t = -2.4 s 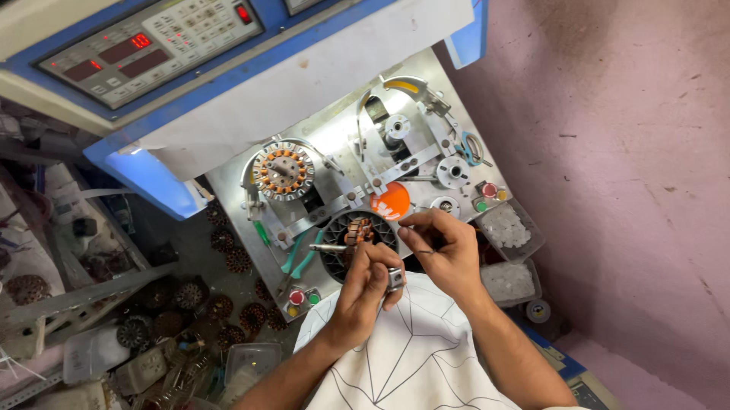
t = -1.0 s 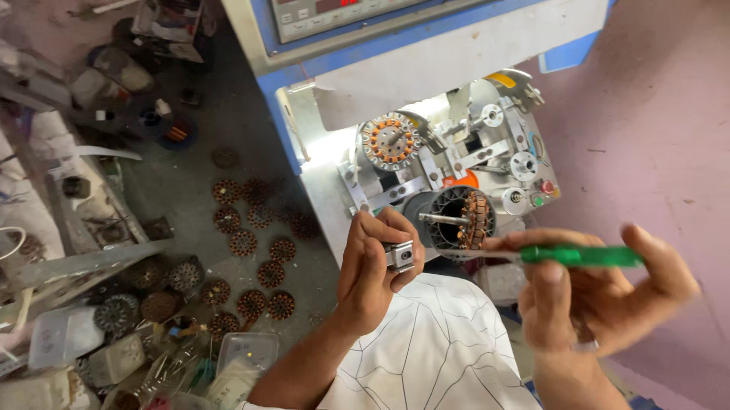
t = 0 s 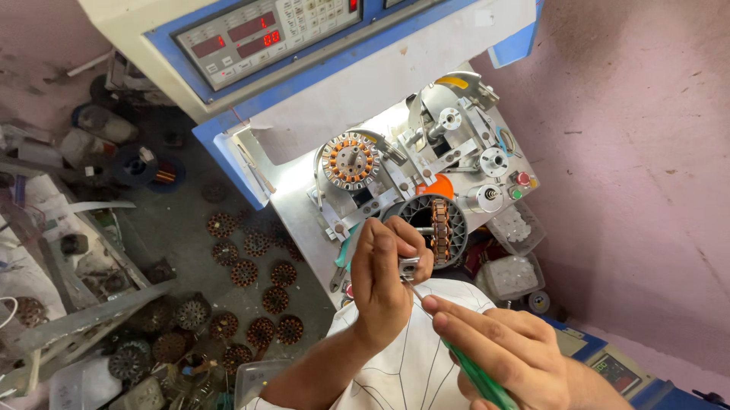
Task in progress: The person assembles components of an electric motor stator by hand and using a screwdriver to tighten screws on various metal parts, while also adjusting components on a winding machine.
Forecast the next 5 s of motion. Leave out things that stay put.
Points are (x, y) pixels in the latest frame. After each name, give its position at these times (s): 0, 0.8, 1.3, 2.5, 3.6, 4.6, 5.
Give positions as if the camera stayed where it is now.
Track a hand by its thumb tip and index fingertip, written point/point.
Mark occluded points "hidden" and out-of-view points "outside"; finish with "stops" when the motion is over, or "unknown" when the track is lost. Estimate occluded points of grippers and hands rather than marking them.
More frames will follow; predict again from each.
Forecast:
green-handled screwdriver: (468, 364) (710, 332) outside outside outside outside outside
small metal clamp block: (408, 268) (593, 242) (648, 245) (675, 251) (701, 295) outside outside
L-shaped hex key: hidden (712, 396) outside outside outside outside outside
left hand: (384, 234)/(400, 251) (565, 190)/(616, 236) (634, 203)/(670, 235) (659, 200)/(699, 249) (704, 248)/(725, 283) outside outside
right hand: (470, 383)/(448, 311) outside/(661, 302) outside outside (711, 293)/(714, 277) outside outside

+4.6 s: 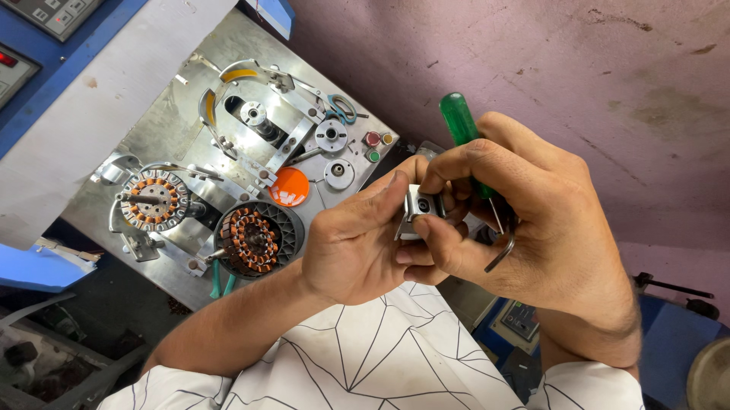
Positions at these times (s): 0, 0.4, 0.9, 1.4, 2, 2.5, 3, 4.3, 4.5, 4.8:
green-handled screwdriver: (472, 159) (467, 144) (519, 73) (405, 119) (303, 196) (312, 185) (296, 186) stops
small metal clamp block: (421, 212) (419, 202) (402, 179) (379, 168) (228, 246) (192, 256) (221, 246) (274, 198) (234, 199) (206, 245)
L-shaped hex key: (501, 251) (494, 235) (585, 103) hidden hidden hidden hidden (304, 200) (338, 195) (328, 210)
left hand: (394, 171)/(425, 192) (395, 160)/(426, 185) (374, 133)/(415, 164) (331, 131)/(376, 150) (196, 244)/(219, 233) (161, 240)/(188, 246) (192, 235)/(220, 232) (287, 206)/(280, 186) (241, 205)/(244, 193) (187, 238)/(195, 235)
right hand: (430, 223)/(433, 172) (431, 208)/(432, 164) (499, 76)/(478, 61) (402, 152)/(390, 142) (305, 222)/(300, 211) (310, 190)/(317, 180) (297, 195)/(285, 186) (313, 206)/(312, 201) (339, 202)/(339, 202) (322, 209)/(327, 209)

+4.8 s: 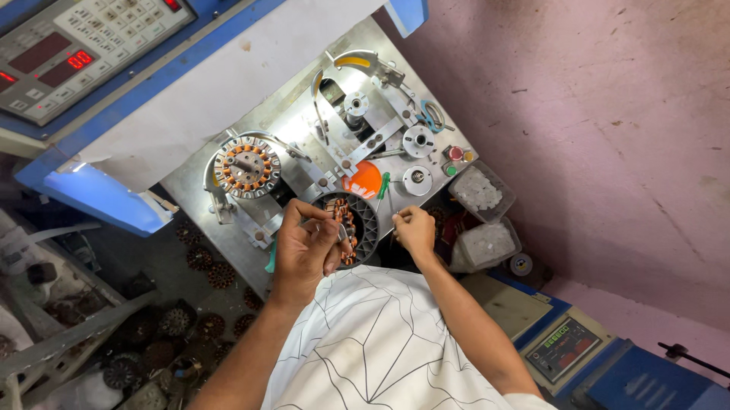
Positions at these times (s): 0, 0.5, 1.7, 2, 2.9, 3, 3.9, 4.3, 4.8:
small metal clamp block: (340, 233) (301, 260) (437, 171) (447, 184) (441, 184) stops
round slotted metal flange hub: (419, 141) (419, 141) (465, 164) (479, 180) (476, 182) (476, 182) (478, 181) (481, 184) (492, 188)
left hand: (330, 223)/(326, 220) (287, 229)/(306, 246) (441, 186)/(428, 170) (454, 197)/(441, 181) (442, 199)/(432, 189) (443, 199)/(434, 189) (443, 194)/(436, 181) (437, 196)/(434, 182) (435, 194)/(431, 185)
right hand: (395, 215)/(398, 215) (417, 182)/(424, 178) (488, 166)/(477, 155) (500, 187)/(489, 173) (497, 189)/(486, 181) (497, 189)/(487, 181) (497, 190)/(487, 179) (497, 196)/(487, 185) (507, 206)/(501, 189)

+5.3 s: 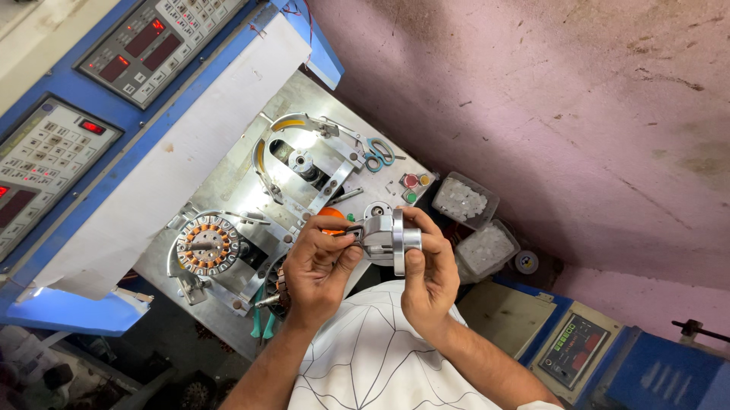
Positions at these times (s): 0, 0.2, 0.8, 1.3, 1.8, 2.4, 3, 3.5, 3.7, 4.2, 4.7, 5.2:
small metal clamp block: (357, 237) (360, 240) (371, 245) (368, 260) hidden hidden hidden hidden hidden hidden hidden hidden
L-shaped hex key: hidden hidden hidden hidden hidden (360, 245) (360, 245) (360, 245) (350, 252) (371, 243) (376, 316) (398, 307)
round slotted metal flange hub: (392, 240) (395, 244) (397, 242) (393, 248) (383, 245) (368, 257) (393, 311) (340, 319) (315, 323) (315, 320) (348, 329) (375, 326)
left hand: (357, 249)/(349, 243) (362, 253)/(354, 248) (372, 255)/(366, 247) (365, 267)/(368, 249) (350, 260)/(363, 223) (323, 279)/(367, 236) (366, 353)/(408, 292) (283, 334)/(373, 302) (257, 332)/(349, 307) (271, 333)/(351, 301) (317, 341)/(380, 307) (360, 349)/(398, 307)
right hand: (413, 253)/(407, 239) (419, 254)/(411, 242) (422, 246)/(413, 239) (416, 254)/(412, 250) (384, 253)/(394, 244) (356, 263)/(372, 252) (381, 249)/(385, 243) (362, 239)/(356, 228) (361, 236)/(355, 221) (378, 236)/(375, 226) (394, 322)/(366, 310) (415, 312)/(391, 299)

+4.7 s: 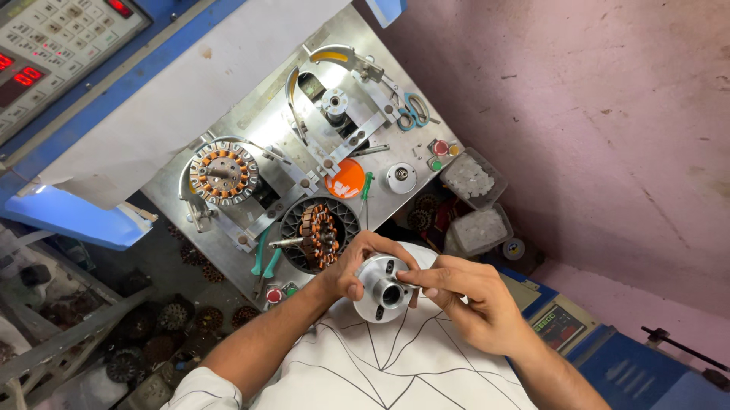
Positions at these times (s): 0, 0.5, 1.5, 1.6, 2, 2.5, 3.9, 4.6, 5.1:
L-shaped hex key: (408, 281) (430, 277) (441, 258) (442, 256) (446, 248) (439, 255) (412, 307) (432, 263) (491, 217)
round slotted metal flange hub: (383, 289) (409, 292) (425, 282) (425, 283) (435, 266) (429, 228) (406, 274) (405, 262) (440, 235)
left hand: (356, 295)/(414, 273) (397, 311)/(431, 278) (422, 305)/(442, 266) (418, 300)/(443, 273) (425, 265)/(460, 223) (416, 243)/(441, 198) (389, 280)/(431, 249) (394, 266)/(418, 224) (408, 214)/(421, 222)
right hand: (430, 291)/(406, 274) (450, 285)/(431, 267) (456, 288)/(440, 263) (461, 296)/(440, 268) (488, 265)/(464, 242) (459, 268)/(452, 249) (449, 330)/(428, 305) (406, 281)/(423, 265) (466, 229)/(453, 227)

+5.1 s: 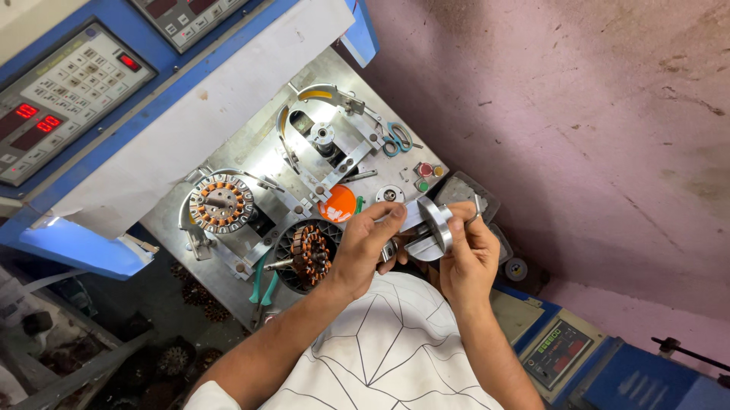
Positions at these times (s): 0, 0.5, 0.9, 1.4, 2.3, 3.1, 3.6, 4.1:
small metal clamp block: (390, 247) (391, 233) (378, 230) (377, 231) (379, 221) hidden hidden hidden
L-shaped hex key: (476, 208) (474, 216) (465, 218) (462, 224) (475, 228) (472, 224) (431, 231) (445, 227)
round slotted metal flange hub: (430, 228) (421, 230) (413, 230) (410, 230) (421, 222) (421, 213) (405, 214) (392, 213)
left hand: (398, 209)/(412, 218) (380, 223)/(385, 217) (386, 223)/(375, 218) (404, 240)/(382, 213) (385, 218)/(382, 209) (386, 193)/(405, 178) (382, 196)/(393, 180) (381, 205)/(389, 185)
right hand: (454, 221)/(442, 220) (451, 226)/(441, 225) (440, 226)/(432, 230) (439, 228)/(431, 230) (446, 227)/(439, 227) (439, 222)/(436, 220) (399, 226)/(415, 230) (445, 228)/(449, 217)

